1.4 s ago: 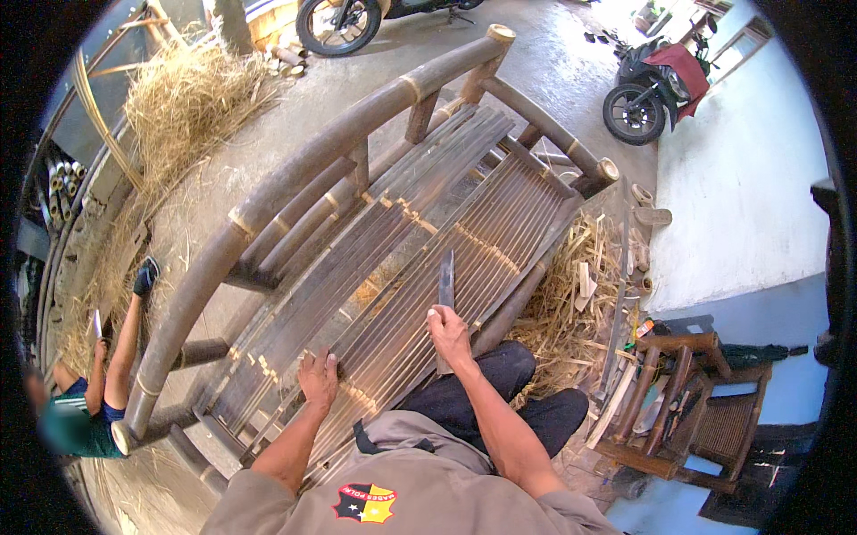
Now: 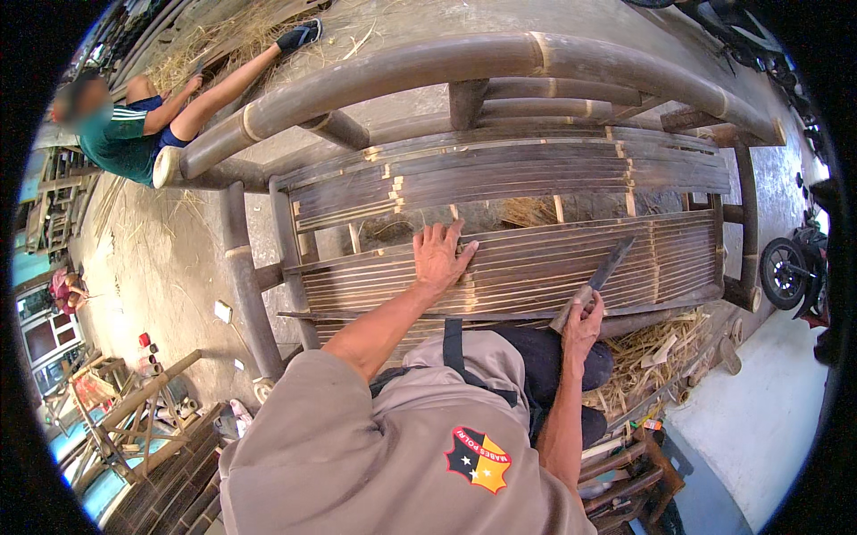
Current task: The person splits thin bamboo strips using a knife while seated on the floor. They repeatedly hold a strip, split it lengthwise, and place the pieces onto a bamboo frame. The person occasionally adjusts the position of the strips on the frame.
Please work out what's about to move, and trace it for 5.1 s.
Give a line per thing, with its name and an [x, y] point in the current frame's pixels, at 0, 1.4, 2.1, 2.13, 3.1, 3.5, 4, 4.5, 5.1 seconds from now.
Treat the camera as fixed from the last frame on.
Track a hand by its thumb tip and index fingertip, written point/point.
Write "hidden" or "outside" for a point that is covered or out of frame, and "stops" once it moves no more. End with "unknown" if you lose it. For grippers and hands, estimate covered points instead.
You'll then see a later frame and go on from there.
long thin dark bamboo strip: [516, 231] [521, 232] [535, 229] [536, 228] [523, 227] [523, 228] [519, 230] [517, 229] [524, 229]
left hand: [475, 245]/[461, 222] [507, 305]/[519, 285] [469, 251]/[458, 233] [469, 251]/[459, 232] [472, 250]/[463, 233] [473, 246]/[464, 233] [451, 253]/[450, 232] [445, 254]/[438, 237] [444, 253]/[437, 236]

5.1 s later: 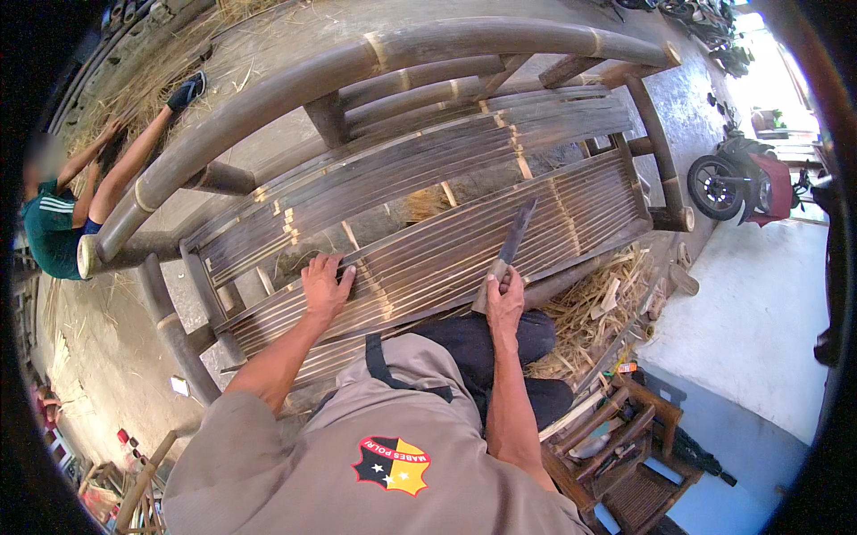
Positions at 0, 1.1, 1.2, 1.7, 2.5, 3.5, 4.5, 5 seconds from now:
long knife with wooden handle: [506, 257] [507, 256] [508, 255] [509, 255] [508, 256] [506, 256] [529, 292] [540, 377]
long thin dark bamboo strip: [422, 225] [413, 227] [416, 225] [417, 225] [418, 225] [406, 216] [558, 114] [710, 254]
left hand: [352, 270]/[341, 256] [355, 272]/[343, 256] [355, 271]/[343, 256] [362, 259]/[352, 251] [360, 259]/[354, 257] [341, 248]/[326, 248] [554, 161]/[536, 171] [721, 283]/[702, 291]
right hand: [494, 276]/[509, 267] [496, 276]/[510, 266] [496, 276]/[511, 266] [498, 276]/[512, 265] [495, 275]/[512, 264] [489, 277]/[512, 266] [519, 299]/[510, 286] [539, 376]/[525, 375]

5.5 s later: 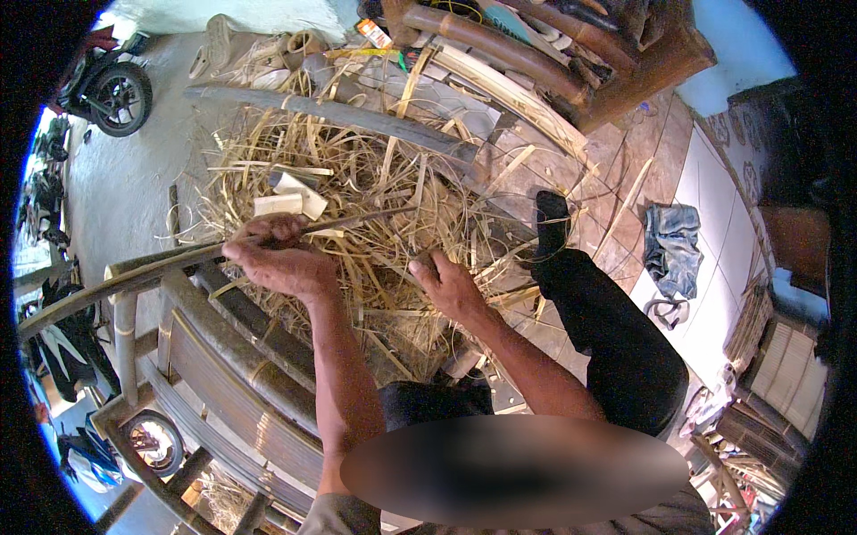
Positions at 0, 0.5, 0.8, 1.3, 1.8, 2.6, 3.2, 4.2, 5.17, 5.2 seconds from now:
long knife with wooden handle: [412, 250] [389, 250] [371, 256] [375, 249] [396, 232] [435, 244] [347, 255] [418, 225] [390, 238] [385, 250]
long thin dark bamboo strip: [214, 250] [245, 270] [243, 274] [236, 273] [229, 276] [209, 280] [223, 294] [219, 296] [225, 326] [225, 325]
left hand: [214, 256]/[267, 240] [256, 253]/[304, 246] [247, 263]/[296, 256] [239, 262]/[294, 254] [234, 262]/[292, 252] [204, 279]/[260, 267] [221, 280]/[271, 278] [216, 279]/[262, 271] [217, 300]/[265, 311] [217, 297]/[265, 309]
right hand: [415, 266]/[428, 265] [387, 264]/[405, 264] [382, 269]/[402, 268] [386, 262]/[404, 259] [400, 261]/[417, 254] [446, 261]/[463, 263] [366, 279]/[384, 265] [419, 241]/[438, 250] [402, 259]/[425, 261] [403, 263]/[424, 263]

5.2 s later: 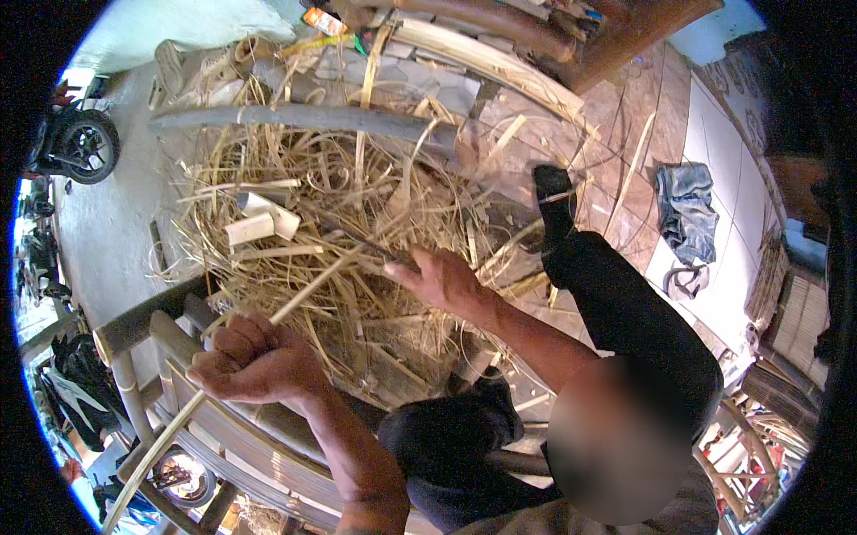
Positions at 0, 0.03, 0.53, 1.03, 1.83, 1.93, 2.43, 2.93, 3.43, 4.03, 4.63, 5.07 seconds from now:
long knife with wooden handle: [372, 247] [369, 261] [411, 234] [378, 252] [322, 281] [375, 251] [388, 233] [384, 258] [436, 253] [345, 335] [331, 481] [348, 460]
long thin dark bamboo strip: [198, 397] [198, 397] [192, 390] [194, 388] [203, 380] [200, 381] [199, 378] [200, 378] [136, 442] hidden [367, 530] [390, 508]
left hand: [183, 372]/[237, 370] [182, 369]/[237, 369] [181, 358]/[229, 362] [178, 368]/[233, 350] [194, 354]/[244, 339] [191, 361]/[242, 342] [183, 358]/[230, 336] [187, 363]/[235, 340] [135, 442]/[176, 408] unknown
right hand: [389, 270]/[416, 266] [391, 273]/[416, 267] [431, 251]/[451, 250] [396, 274]/[420, 264] [373, 298]/[394, 281] [374, 274]/[398, 268] [398, 265]/[423, 259] [422, 271]/[447, 266] [443, 263]/[465, 268] [360, 358]/[387, 358] [332, 485]/[351, 480] [357, 465]/[372, 457]

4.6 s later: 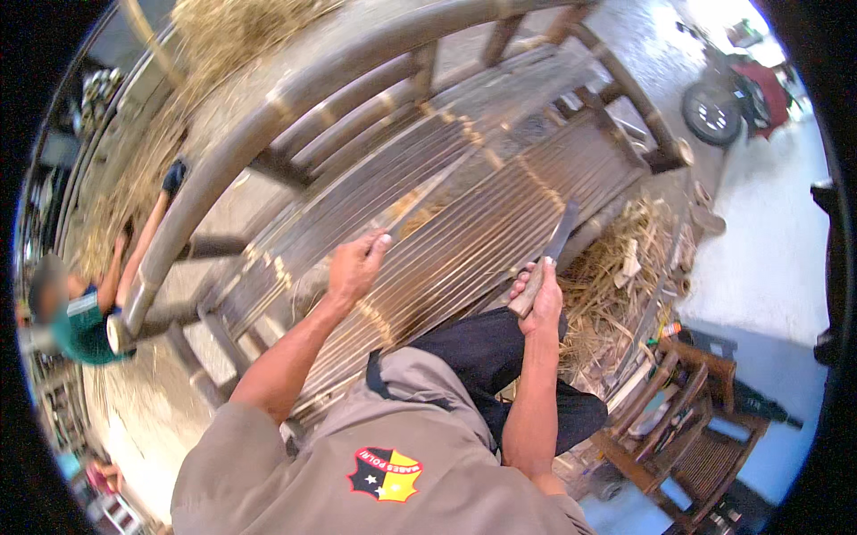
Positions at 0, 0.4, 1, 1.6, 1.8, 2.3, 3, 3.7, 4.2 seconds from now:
long knife with wooden handle: [549, 257] [525, 257] [519, 256] stops
long thin dark bamboo strip: [418, 203] [432, 245] [450, 213] [442, 224] [445, 222] [449, 219] [449, 209] [439, 219] [439, 218]
left hand: [387, 239]/[385, 230] [396, 290]/[393, 271] [376, 281]/[377, 265] [370, 290]/[371, 279] [369, 290]/[369, 279] [375, 290]/[375, 277] [370, 281]/[371, 269] [358, 292]/[358, 280] [356, 295]/[356, 280]
right hand: [550, 259]/[532, 266] [515, 259]/[507, 270] [508, 261]/[500, 273] stops

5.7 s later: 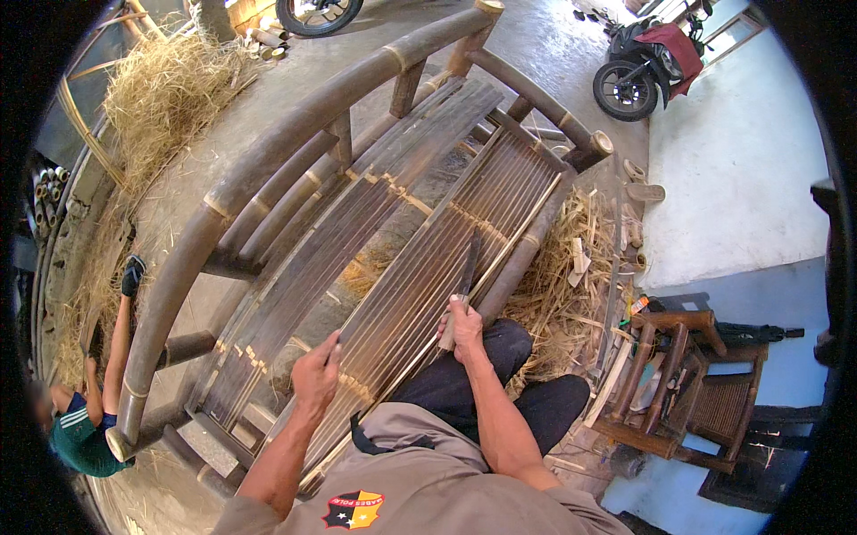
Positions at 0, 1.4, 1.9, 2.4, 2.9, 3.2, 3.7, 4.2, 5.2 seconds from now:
long knife with wooden handle: [463, 289] [467, 283] [466, 284] [465, 286] [462, 289] [462, 290] [463, 288] [460, 290] [344, 261]
long thin dark bamboo strip: [388, 270] [334, 317] [339, 319] [347, 318] [364, 298] [362, 299] [358, 302] [356, 302] [393, 250]
left hand: [334, 347]/[333, 334] [293, 381]/[286, 392] [296, 385]/[289, 395] [319, 368]/[303, 364] [318, 361]/[309, 371] [320, 362]/[312, 373] [329, 370]/[305, 364] [328, 377]/[313, 370] [325, 359]/[312, 374]
right hand: [454, 296]/[449, 308] [463, 289]/[459, 301] [459, 291]/[456, 303] [458, 294]/[455, 304] [453, 296]/[452, 308] [453, 296]/[453, 308] [454, 295]/[453, 306] [451, 296]/[450, 308] [358, 285]/[374, 270]

